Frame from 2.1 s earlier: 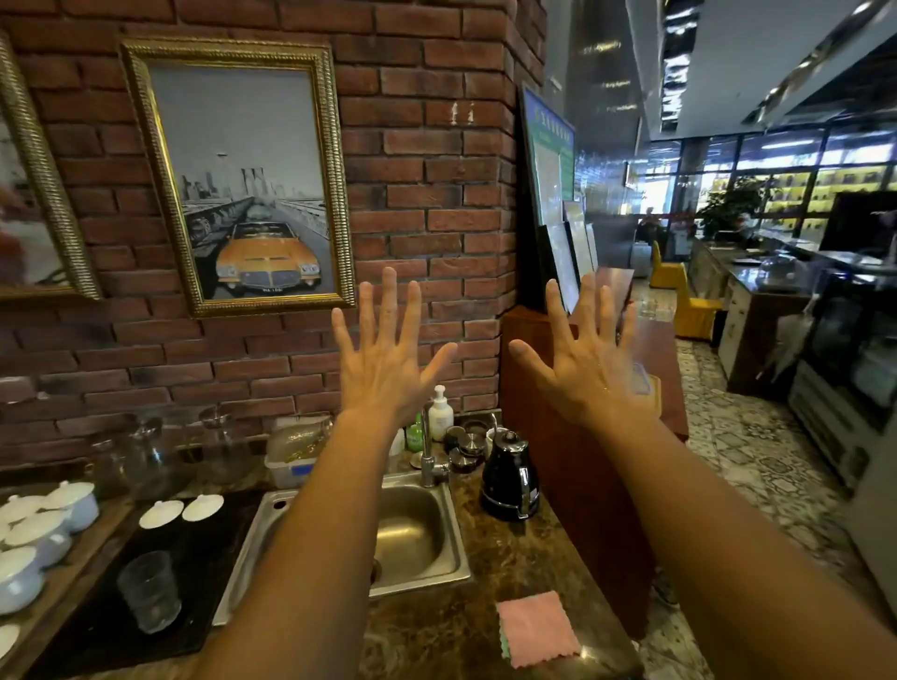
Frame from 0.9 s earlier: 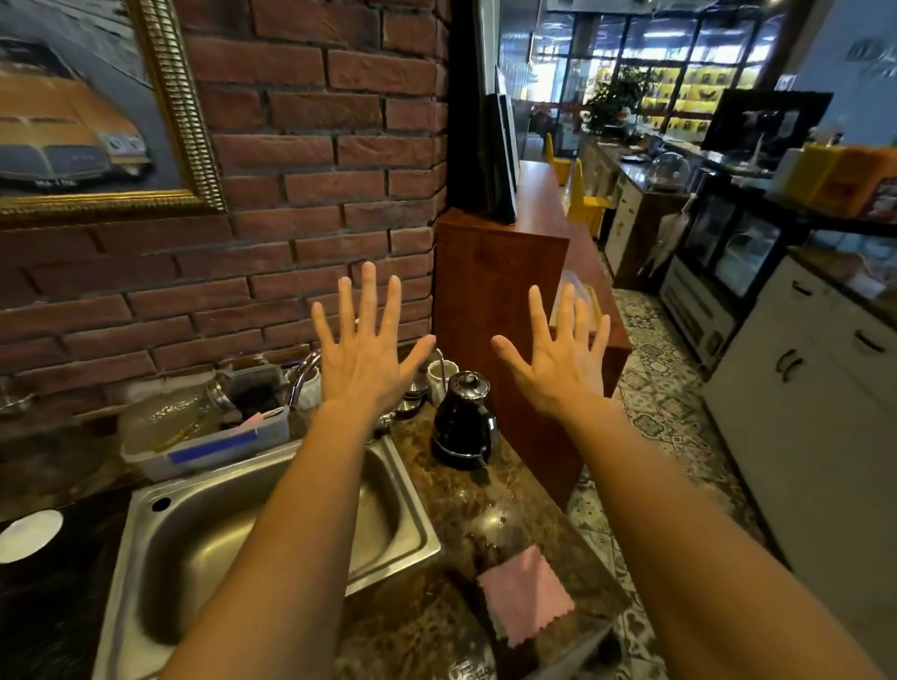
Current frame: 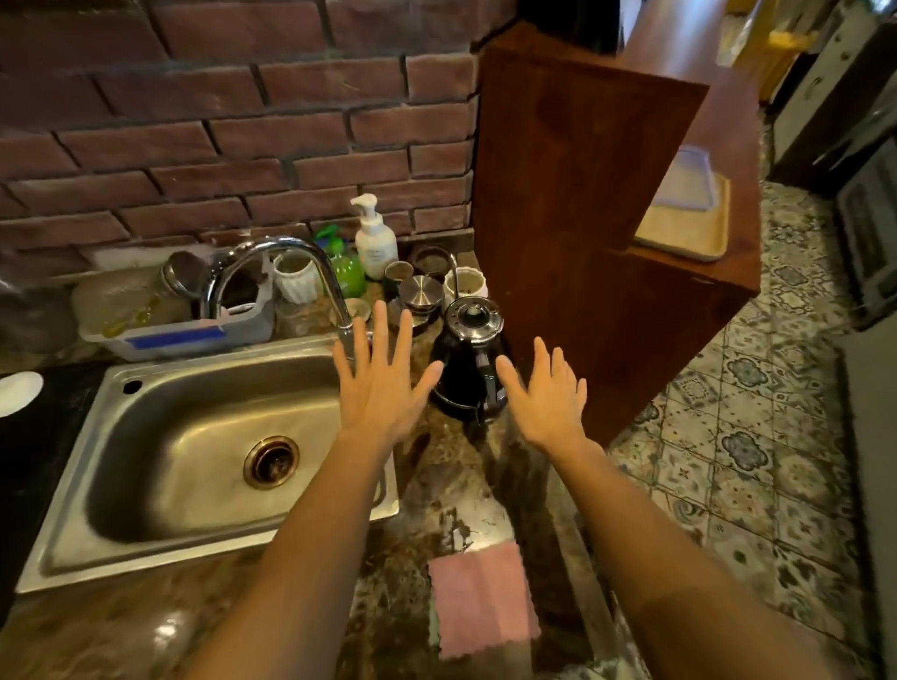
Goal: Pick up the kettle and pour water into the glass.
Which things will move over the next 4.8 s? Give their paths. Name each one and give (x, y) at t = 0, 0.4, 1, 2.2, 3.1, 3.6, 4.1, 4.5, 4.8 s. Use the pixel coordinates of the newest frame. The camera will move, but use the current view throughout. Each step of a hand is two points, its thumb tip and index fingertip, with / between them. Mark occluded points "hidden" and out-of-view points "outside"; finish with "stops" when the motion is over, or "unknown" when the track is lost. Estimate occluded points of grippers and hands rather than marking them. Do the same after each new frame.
black gooseneck kettle: (471, 358) (471, 358) (473, 356) (410, 348) (140, 415) outside outside outside outside
left hand: (435, 359)/(401, 309) (441, 353)/(408, 337) (437, 341)/(439, 355) (363, 354)/(375, 364) outside/(51, 473) outside unknown
right hand: (504, 358)/(539, 341) (483, 342)/(474, 374) (484, 346)/(473, 388) (434, 314)/(464, 378) outside/(89, 546) unknown

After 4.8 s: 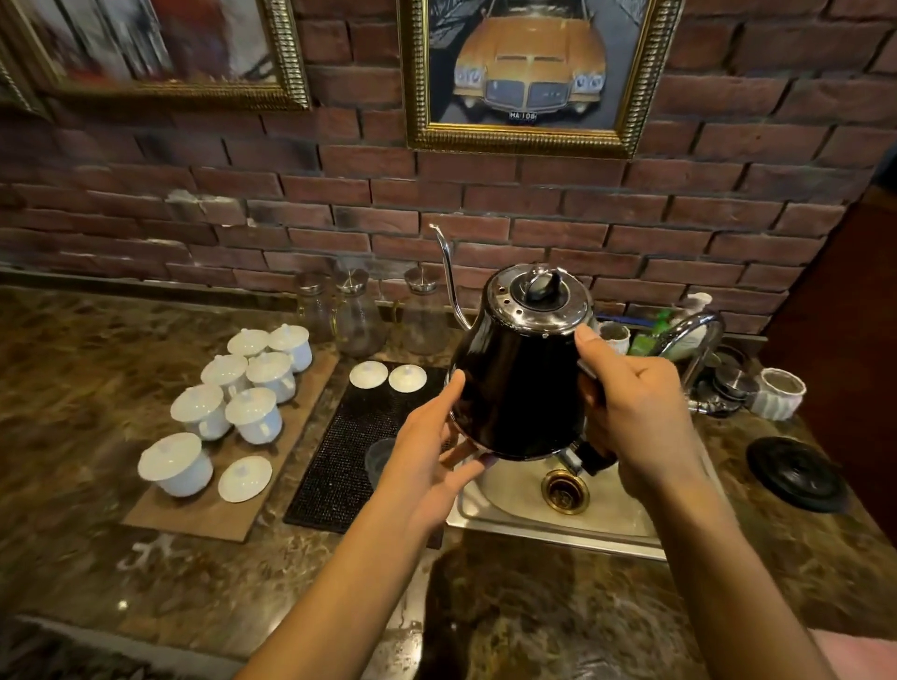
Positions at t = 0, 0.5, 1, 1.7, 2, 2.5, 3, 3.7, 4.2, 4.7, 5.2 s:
black gooseneck kettle: (523, 367) (465, 408) (405, 464) (377, 558) (379, 573) (389, 572) (396, 567) (399, 555) (402, 551) (409, 545) (416, 528)
left hand: (468, 380)/(479, 391) (416, 409)/(432, 419) (381, 451)/(405, 464) (363, 522)/(386, 549) (364, 531)/(387, 570) (381, 561)/(391, 587) (383, 567)/(392, 594) (387, 561)/(401, 590) (390, 558)/(410, 588) (393, 554)/(418, 590) (400, 544)/(430, 587)
right hand: (580, 330)/(595, 409) (492, 388)/(509, 461) (394, 456)/(409, 539) (392, 552)/(353, 613) (399, 558)/(365, 628) (403, 534)/(384, 605) (401, 515)/(400, 586) (401, 496)/(403, 572) (402, 489)/(397, 561) (400, 471)/(409, 537) (396, 451)/(418, 507)

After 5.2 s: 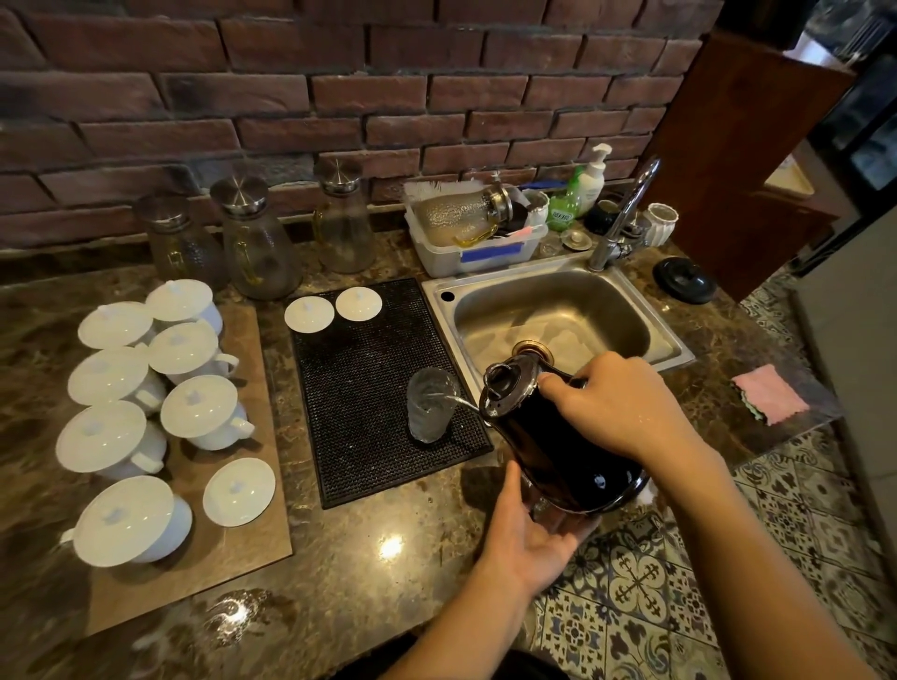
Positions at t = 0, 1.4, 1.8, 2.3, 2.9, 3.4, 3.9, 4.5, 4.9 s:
black gooseneck kettle: (561, 436) (559, 391) (568, 383) (579, 380) (590, 369) (605, 364) (579, 386) (550, 418) (553, 452)
left hand: (531, 459)/(562, 479) (550, 409)/(600, 422) (557, 408)/(606, 421) (564, 404)/(616, 417) (575, 395)/(623, 404) (586, 390)/(634, 398) (559, 409)/(615, 420) (526, 434)/(562, 447) (524, 462)/(539, 480)
right hand: (536, 371)/(584, 414) (497, 326)/(540, 338) (500, 317)/(553, 327) (508, 311)/(567, 322) (508, 303)/(566, 299) (520, 289)/(588, 288) (502, 316)/(563, 323) (512, 342)/(565, 368) (564, 400)/(609, 455)

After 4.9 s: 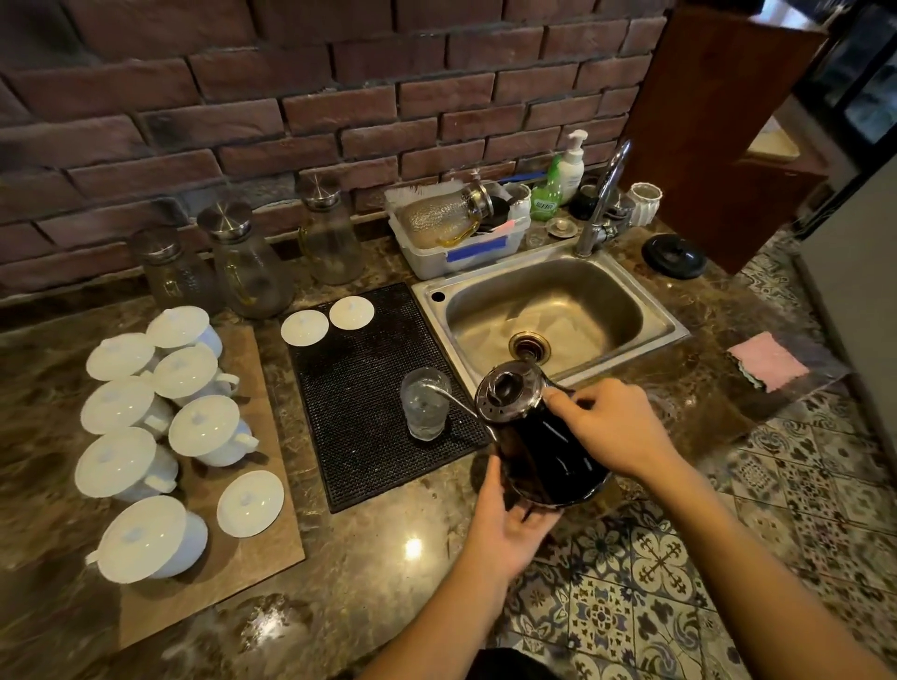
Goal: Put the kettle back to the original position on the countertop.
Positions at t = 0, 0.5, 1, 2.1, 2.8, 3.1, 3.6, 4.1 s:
black gooseneck kettle: (540, 437) (554, 439) (681, 403) outside outside outside outside outside
left hand: (514, 450)/(533, 467) (512, 435)/(518, 445) (639, 389)/(611, 400) outside outside outside outside outside
right hand: (540, 386)/(591, 435) (595, 413)/(625, 469) (762, 381)/(763, 450) outside outside outside outside outside

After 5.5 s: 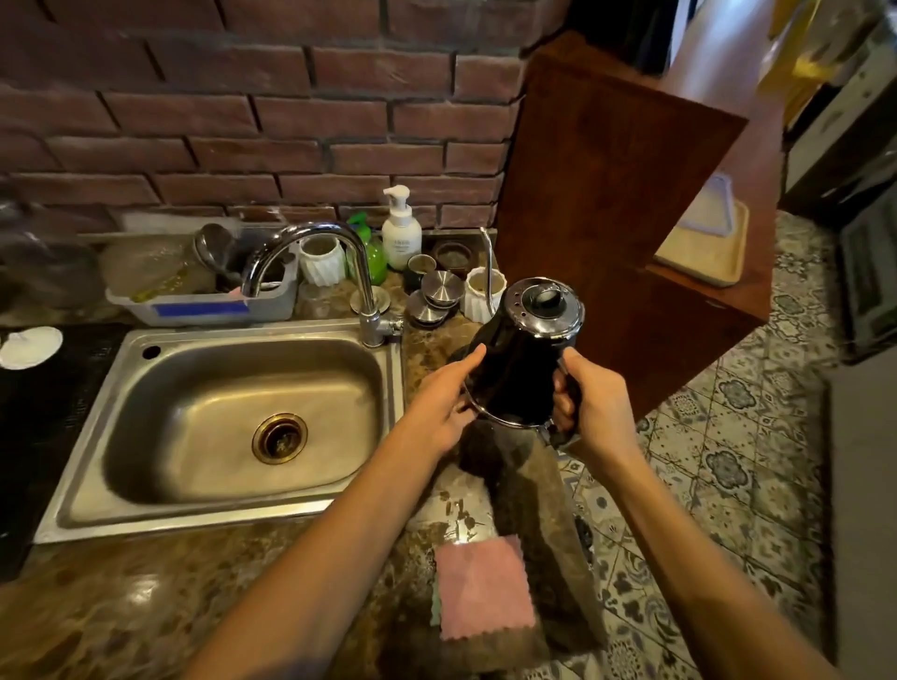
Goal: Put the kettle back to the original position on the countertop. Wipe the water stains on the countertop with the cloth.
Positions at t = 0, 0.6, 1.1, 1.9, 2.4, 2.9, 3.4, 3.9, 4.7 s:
black gooseneck kettle: (524, 356) (503, 369) (496, 350) (490, 354) stops
pink cloth: (484, 586) (484, 586) (484, 586) (484, 586) (484, 586) (485, 591) (484, 564) (391, 640) outside
left hand: (490, 353)/(488, 362) (473, 362)/(480, 365) (463, 341)/(474, 350) (467, 369)/(453, 373) (474, 515)/(467, 502) (474, 577)/(469, 574) (458, 564)/(457, 554) (330, 657)/(327, 647) outside
right hand: (562, 349)/(559, 391) (522, 369)/(514, 403) (508, 345)/(498, 384) (506, 349)/(488, 381) (493, 471)/(500, 454) (511, 571)/(506, 564) (526, 538)/(517, 533) (454, 608)/(426, 594) outside

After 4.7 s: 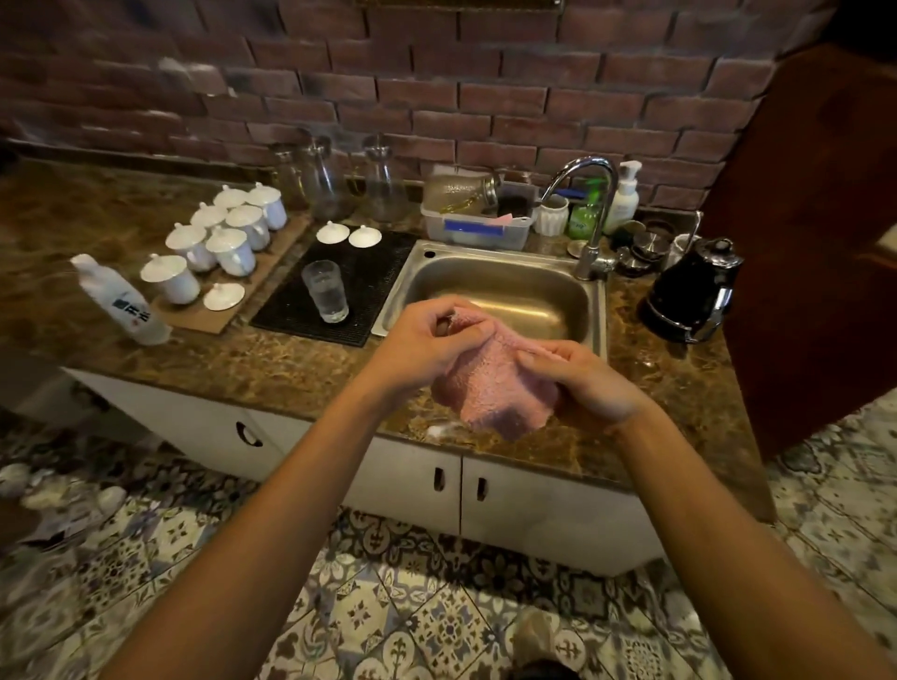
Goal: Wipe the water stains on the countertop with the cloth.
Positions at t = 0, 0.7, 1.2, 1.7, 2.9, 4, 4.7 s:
pink cloth: (493, 377) (575, 341) (578, 397) (488, 412) (516, 381) (548, 353) (424, 398)
left hand: (488, 326)/(490, 321) (472, 349)/(474, 343) (432, 367)/(433, 362) (343, 375)/(342, 354) (368, 385)/(373, 361) stops
right hand: (516, 361)/(486, 356) (582, 326)/(566, 316) (558, 406)/(564, 394) (468, 421)/(476, 408) (501, 391)/(505, 379) (546, 352)/(552, 357) (431, 403)/(418, 398)

